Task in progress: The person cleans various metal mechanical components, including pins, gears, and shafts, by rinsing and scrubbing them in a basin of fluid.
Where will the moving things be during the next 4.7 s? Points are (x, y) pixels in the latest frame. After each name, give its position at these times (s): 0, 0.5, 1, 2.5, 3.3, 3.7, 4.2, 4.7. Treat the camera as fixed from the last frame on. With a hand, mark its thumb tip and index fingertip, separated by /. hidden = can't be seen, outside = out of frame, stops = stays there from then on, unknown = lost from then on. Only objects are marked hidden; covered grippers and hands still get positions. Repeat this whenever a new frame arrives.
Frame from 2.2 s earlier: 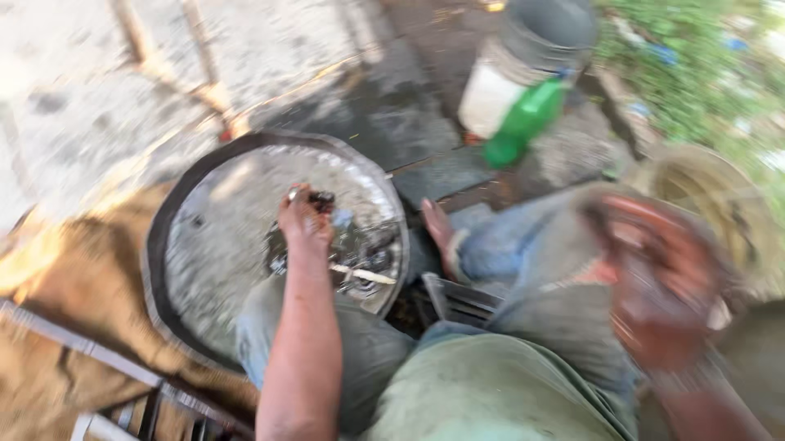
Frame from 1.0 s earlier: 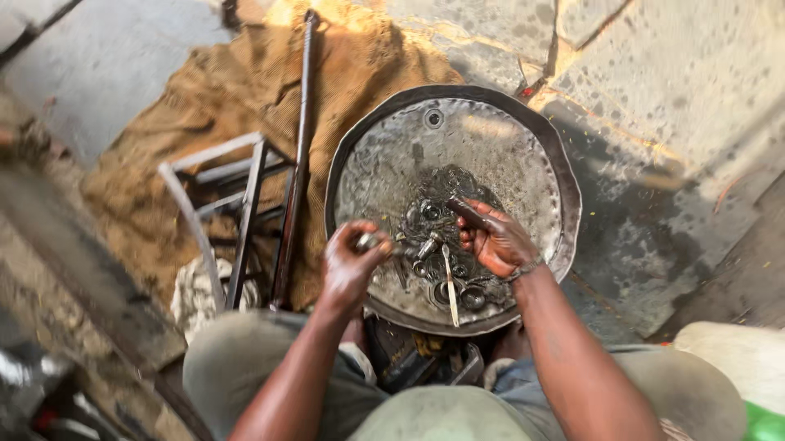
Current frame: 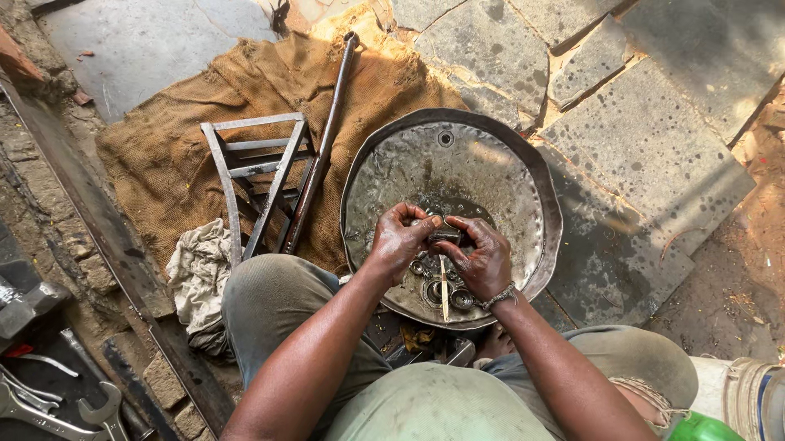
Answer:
stepped metal shaft: (434, 229) (431, 228) (431, 270) (436, 240) (437, 243) (440, 244) (444, 247) (435, 236)
left hand: (438, 216)/(427, 216) (444, 225)/(432, 216) (438, 291)/(422, 281) (452, 263)/(447, 266) (432, 252)/(418, 255) (437, 245)/(436, 249) (438, 261)/(434, 248) (449, 258)/(445, 262)
right hand: (438, 246)/(449, 217) (438, 258)/(446, 239) (442, 267)/(441, 263) (439, 236)/(450, 233) (443, 248)/(456, 248) (447, 246)/(458, 256) (451, 242)/(461, 239) (441, 225)/(451, 229)

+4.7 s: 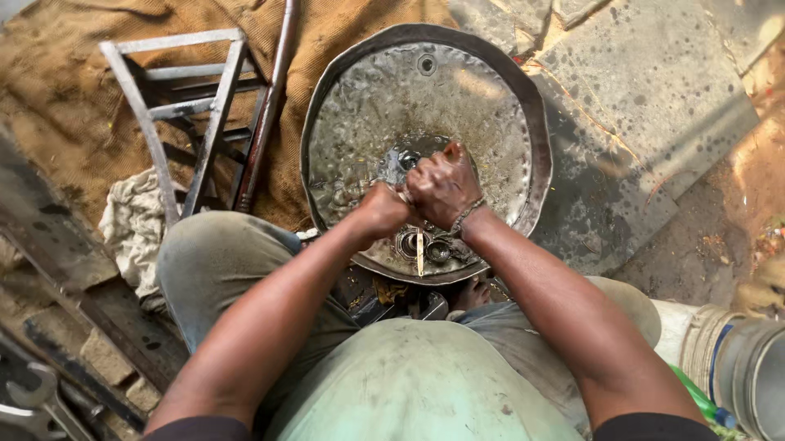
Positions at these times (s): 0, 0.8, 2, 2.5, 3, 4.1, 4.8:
stepped metal shaft: (406, 197) (413, 204) (413, 213) (407, 211) (438, 184) (438, 204) (430, 219)
left hand: (421, 223)/(417, 226) (421, 221)/(414, 220) (418, 234)/(396, 238) (425, 239)/(422, 239) (454, 207)/(447, 184) (449, 215)/(431, 194) (420, 214)/(420, 196)
right hand: (413, 184)/(425, 188) (422, 200)/(429, 196) (422, 213)/(430, 208) (417, 201)/(424, 198) (477, 181)/(468, 185) (440, 217)/(451, 211) (443, 225)/(447, 220)

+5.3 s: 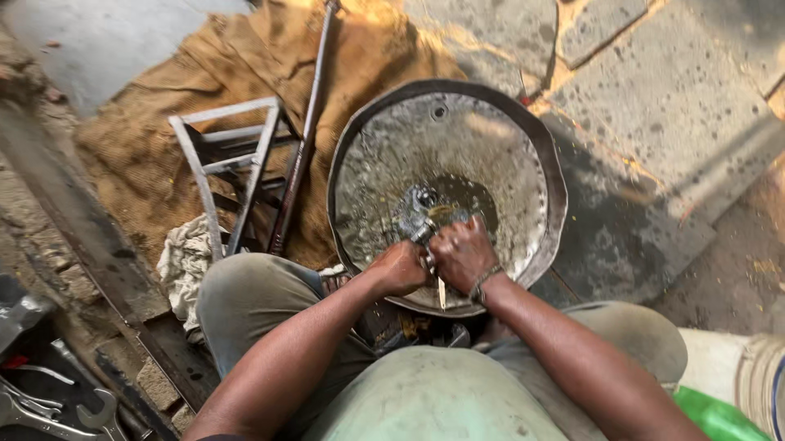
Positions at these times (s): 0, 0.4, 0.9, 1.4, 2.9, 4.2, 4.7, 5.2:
stepped metal shaft: (428, 258) (418, 241) (428, 230) (439, 253) (450, 232) (449, 239) (449, 245) (450, 252)
left hand: (423, 278)/(420, 269) (429, 263)/(427, 263) (442, 258)/(438, 261) (445, 275)/(431, 264) (457, 255)/(452, 226) (439, 243)/(439, 230) (429, 245)/(424, 241) (463, 258)/(458, 250)
right hand: (440, 254)/(444, 255) (434, 233)/(442, 240) (436, 237)/(449, 227) (448, 230)/(452, 230) (491, 216)/(501, 207) (454, 269)/(450, 230) (450, 246)/(448, 244) (453, 265)/(455, 236)

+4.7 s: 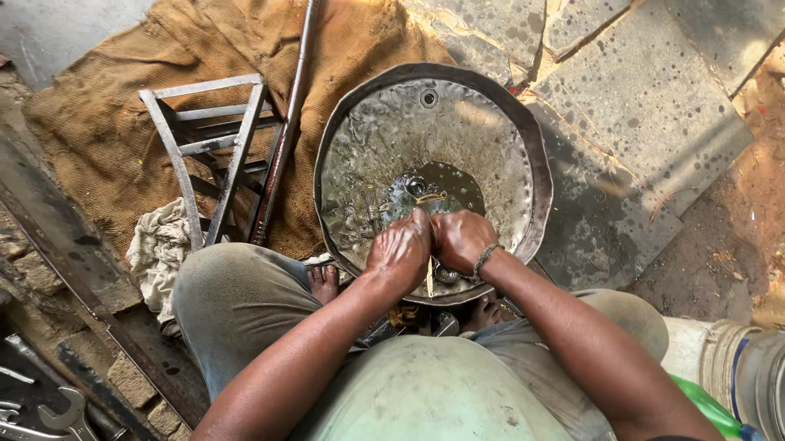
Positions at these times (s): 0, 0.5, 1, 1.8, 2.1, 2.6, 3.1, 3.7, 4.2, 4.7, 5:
stepped metal shaft: (444, 234) (444, 240) (444, 247) hidden hidden (432, 244) (421, 246) (409, 249) (408, 256) (411, 241) (420, 247)
small brown sandpaper piece: hidden hidden (460, 248) (444, 264) (444, 257) (445, 245) hidden hidden hidden hidden hidden
left hand: (423, 234)/(418, 229) (459, 246)/(451, 239) (450, 250)/(441, 250) (429, 248)/(425, 246) (425, 239)/(418, 257) (421, 238)/(418, 240) (418, 252)/(416, 249) (406, 252)/(392, 254) (414, 269)/(399, 266) (413, 248)/(400, 248) (417, 249)/(408, 241)
right hand: (441, 234)/(439, 233) (446, 254)/(449, 224) (456, 266)/(453, 236) (434, 288)/(434, 246) (421, 296)/(421, 249) (432, 262)/(434, 241) (429, 256)/(446, 268) (433, 266)/(435, 261) (412, 257)/(415, 255) (417, 239)/(421, 232) (413, 271)/(413, 274)

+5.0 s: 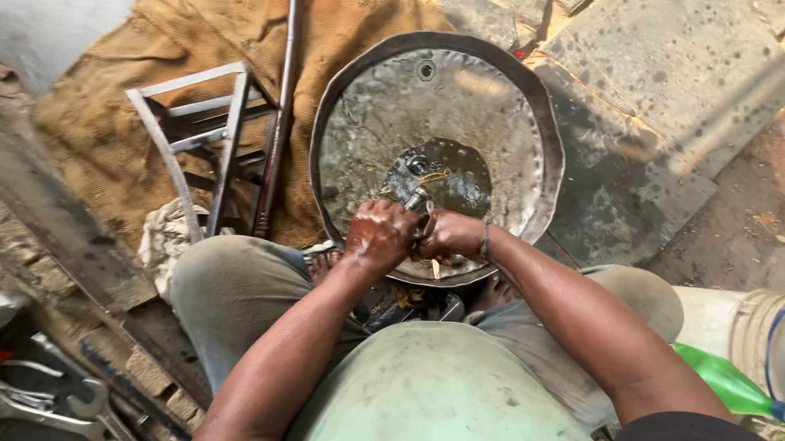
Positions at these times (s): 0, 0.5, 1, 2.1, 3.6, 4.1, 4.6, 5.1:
stepped metal shaft: (420, 230) (421, 229) (423, 243) (419, 236) (415, 223) (410, 232) (429, 206) (429, 198)
small brown sandpaper piece: hidden hidden hidden hidden hidden hidden (455, 223) (464, 190)
left hand: (417, 233)/(408, 224) (412, 227)/(406, 229) (404, 232)/(401, 235) (406, 226)/(402, 226) (402, 224)/(402, 224) (399, 235)/(392, 238) (420, 213)/(418, 203) (425, 212)/(413, 196)
right hand: (412, 256)/(413, 259) (419, 244)/(430, 246) (418, 270)/(426, 268) (413, 267)/(422, 264) (424, 248)/(432, 242) (422, 247)/(426, 248) (456, 199)/(437, 209) (450, 196)/(440, 192)

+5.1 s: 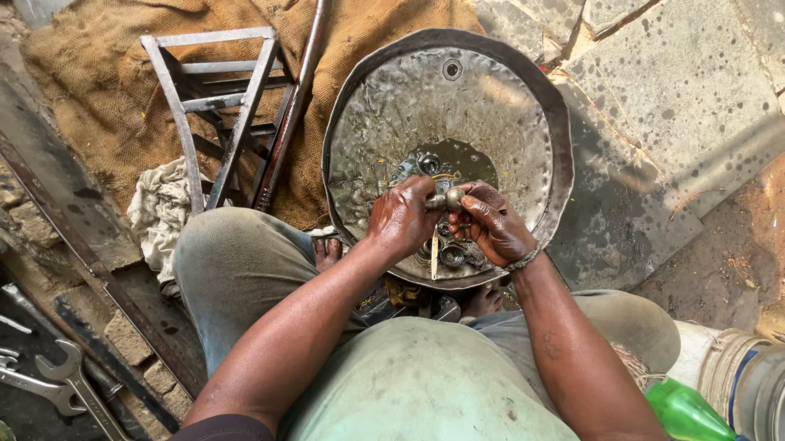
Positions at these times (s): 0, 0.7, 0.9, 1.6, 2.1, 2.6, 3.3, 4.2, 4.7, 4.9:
stepped metal shaft: (445, 200) (442, 193) (411, 166) (366, 184) (379, 181) (388, 182) (451, 163) (457, 180) (449, 173) (439, 164)
small brown sandpaper piece: (483, 196) (482, 195) (449, 214) (403, 242) (403, 242) (403, 242) hidden hidden hidden hidden
dark soaked rag: hidden hidden hidden (460, 227) (449, 217) (463, 220) (460, 152) (467, 150) (477, 161) (458, 179)
left hand: (438, 212)/(429, 195) (456, 204)/(457, 176) (420, 172)/(421, 150) (360, 155)/(369, 163) (370, 156)/(384, 163) (375, 157)/(393, 160) (458, 181)/(456, 154) (456, 170)/(449, 155) (448, 166)/(430, 152) (451, 156)/(445, 149)
right hand: (468, 200)/(456, 195) (461, 205)/(456, 193) (436, 217)/(454, 199) (477, 217)/(469, 213) (457, 205)/(451, 195) (479, 202)/(480, 195) (462, 122)/(460, 133) (471, 129)/(481, 116) (474, 165)/(484, 135) (450, 186)/(461, 159)

